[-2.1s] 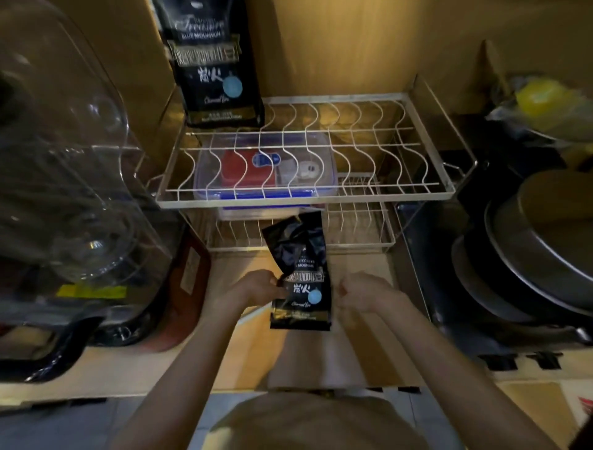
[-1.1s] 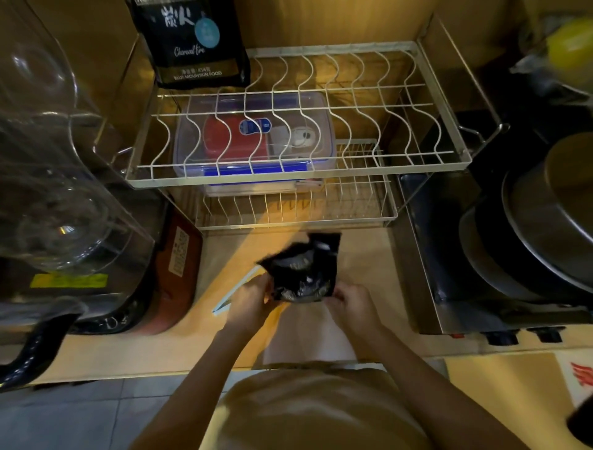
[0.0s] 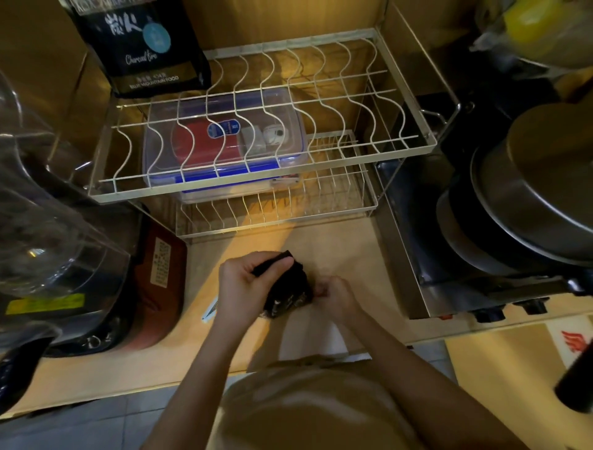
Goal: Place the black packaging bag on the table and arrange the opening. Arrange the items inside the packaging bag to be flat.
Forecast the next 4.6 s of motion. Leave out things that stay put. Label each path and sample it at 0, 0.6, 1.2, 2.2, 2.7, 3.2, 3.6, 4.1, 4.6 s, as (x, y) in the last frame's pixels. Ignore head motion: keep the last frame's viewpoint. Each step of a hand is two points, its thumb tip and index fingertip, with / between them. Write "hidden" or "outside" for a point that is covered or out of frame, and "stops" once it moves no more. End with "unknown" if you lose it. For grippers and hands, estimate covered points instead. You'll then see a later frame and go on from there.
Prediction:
opened black coffee bag: (284, 287) (285, 294) (282, 271) (282, 259) (297, 251) (298, 252) (305, 251) stops
left hand: (289, 259)/(295, 254) (283, 269)/(289, 267) (279, 222)/(285, 222) (277, 318)/(262, 312) (270, 302)/(260, 300) (273, 295)/(263, 293) (277, 305)/(268, 303) (277, 296)/(272, 292) (276, 326)/(272, 312)
right hand: (314, 298)/(308, 299) (313, 285)/(307, 285) (323, 301)/(317, 301) (322, 298)/(316, 295) (324, 290)/(326, 285) (292, 256)/(276, 257) (274, 241)/(278, 233) (287, 237)/(281, 233) (285, 218)/(279, 221)

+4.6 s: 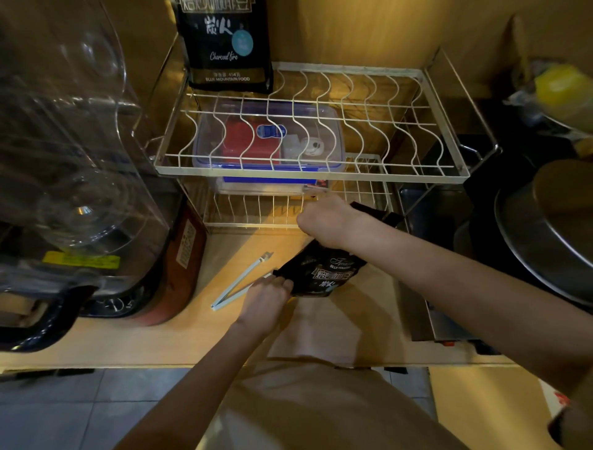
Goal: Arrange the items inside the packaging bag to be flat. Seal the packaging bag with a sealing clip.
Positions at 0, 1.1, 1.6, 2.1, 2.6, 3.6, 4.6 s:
opened black coffee bag: (329, 257) (326, 261) (327, 255) (322, 262) (317, 260) (312, 276) (302, 283)
light blue sealing clip: (242, 282) (242, 282) (242, 282) (242, 282) (242, 282) hidden (245, 267)
left hand: (284, 325)/(284, 310) (315, 252)/(314, 239) (323, 269)/(310, 235) (305, 260)/(307, 255) (296, 254)/(303, 252) (293, 264)/(294, 256) (231, 290)/(228, 288)
right hand: (318, 220)/(309, 223) (329, 219)/(322, 216) (330, 242)/(325, 230) (321, 234)/(318, 229) (335, 264)/(335, 260) (335, 265)/(334, 251) (327, 260)/(323, 255)

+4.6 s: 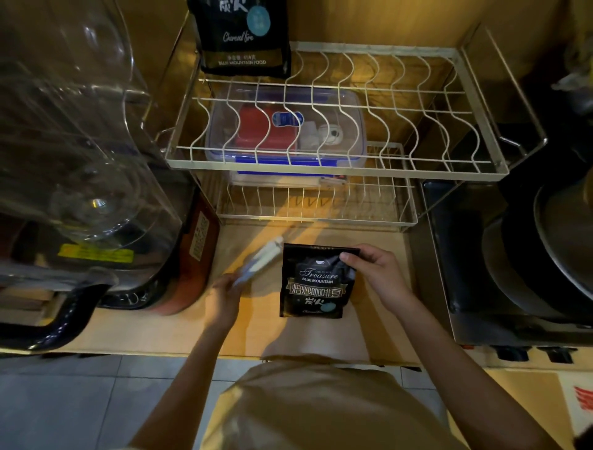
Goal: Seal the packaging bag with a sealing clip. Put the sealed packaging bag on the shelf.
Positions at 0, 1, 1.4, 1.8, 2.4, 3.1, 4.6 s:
opened black coffee bag: (317, 280) (318, 284) (320, 290) (321, 291) (321, 294) (320, 274) outside
light blue sealing clip: (258, 262) (329, 258) (343, 263) (351, 263) (353, 266) (337, 245) outside
left hand: (244, 283)/(241, 280) (301, 262)/(304, 240) (323, 274)/(328, 243) (334, 267)/(342, 257) (335, 267)/(343, 253) (300, 313)/(302, 274) (350, 41)/outside
right hand: (343, 257)/(339, 252) (350, 267)/(341, 248) (353, 271)/(347, 252) (357, 272)/(356, 255) (340, 305)/(345, 264) (342, 308)/(339, 272) (363, 24)/outside

